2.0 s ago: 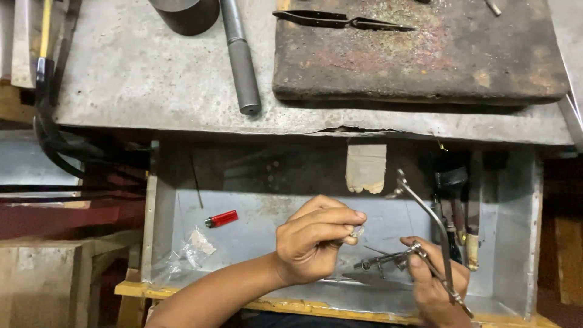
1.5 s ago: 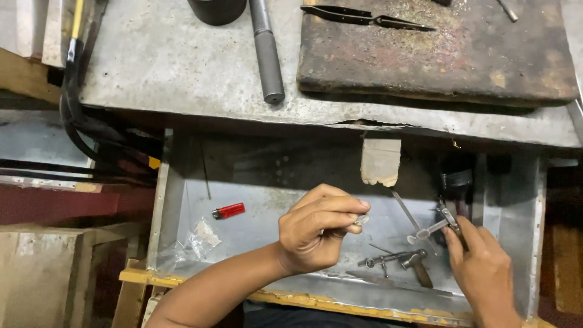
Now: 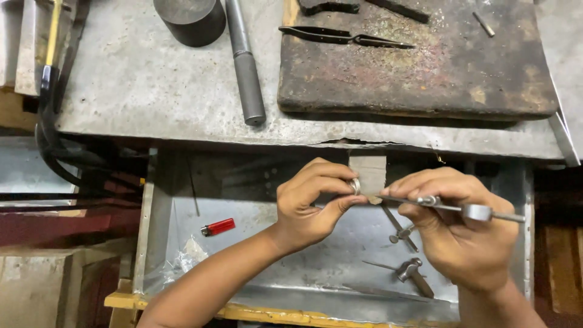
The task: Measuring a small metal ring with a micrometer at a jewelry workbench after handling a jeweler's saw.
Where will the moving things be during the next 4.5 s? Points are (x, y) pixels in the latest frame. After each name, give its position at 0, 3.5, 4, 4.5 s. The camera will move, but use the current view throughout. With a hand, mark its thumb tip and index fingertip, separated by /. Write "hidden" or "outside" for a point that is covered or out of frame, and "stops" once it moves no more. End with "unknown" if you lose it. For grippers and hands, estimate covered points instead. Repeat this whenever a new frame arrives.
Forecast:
steel spring dividers (measuring tool): (446, 207) (396, 251) (396, 251) (386, 230)

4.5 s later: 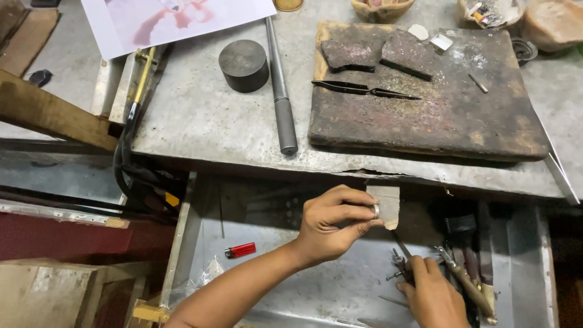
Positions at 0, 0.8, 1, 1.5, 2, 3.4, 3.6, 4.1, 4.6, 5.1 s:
steel spring dividers (measuring tool): (402, 265) (458, 247) (435, 209) (418, 213) (413, 217) (432, 218) (432, 218) (432, 217) (432, 216) (436, 215)
left hand: (382, 224)/(376, 218) (379, 221)/(374, 215) (378, 219)/(373, 215) (377, 221)/(372, 213) (374, 225)/(372, 217) (379, 223)/(371, 206) (376, 220)/(372, 203) (378, 223)/(371, 209) (378, 221)/(374, 204) (382, 224)/(374, 211)
right hand: (399, 285)/(412, 273) (422, 256)/(437, 246) (410, 216)/(423, 191) (405, 210)/(404, 198) (399, 218)/(397, 208) (410, 223)/(413, 216) (409, 222)/(411, 217) (409, 221)/(408, 216) (409, 220)/(403, 216) (412, 221)/(413, 213)

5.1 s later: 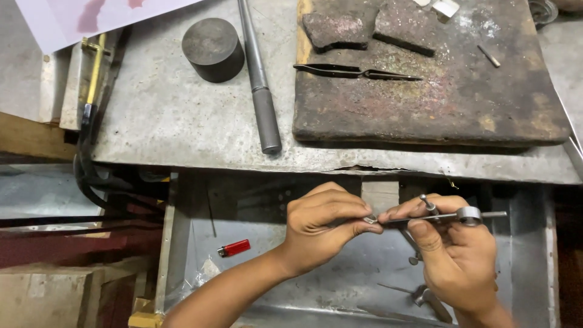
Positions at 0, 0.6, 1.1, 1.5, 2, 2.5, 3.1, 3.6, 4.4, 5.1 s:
steel spring dividers (measuring tool): (443, 217) (440, 216) (437, 221) (428, 216) (427, 220) (426, 221) (424, 219) stops
right hand: (414, 222)/(416, 213) (410, 218)/(416, 211) (407, 217)/(412, 205) (415, 215)/(415, 198) (413, 214)/(416, 207) (410, 217)/(413, 209) (409, 220)/(411, 209) stops

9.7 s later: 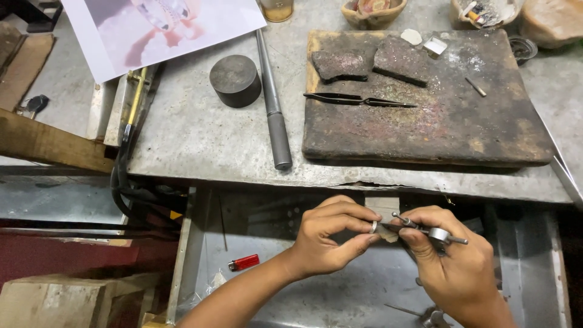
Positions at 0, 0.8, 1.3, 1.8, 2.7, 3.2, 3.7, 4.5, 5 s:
steel spring dividers (measuring tool): (419, 230) (419, 230) (420, 232) (424, 230) (427, 243) (426, 243) (431, 237) (427, 240) (436, 232)
right hand: (408, 232)/(404, 221) (408, 232)/(405, 221) (405, 235)/(405, 222) (403, 232)/(403, 221) (400, 239)/(407, 232) (398, 240)/(405, 233) (404, 234)/(410, 226) (409, 228)/(415, 224) (405, 231)/(408, 224)

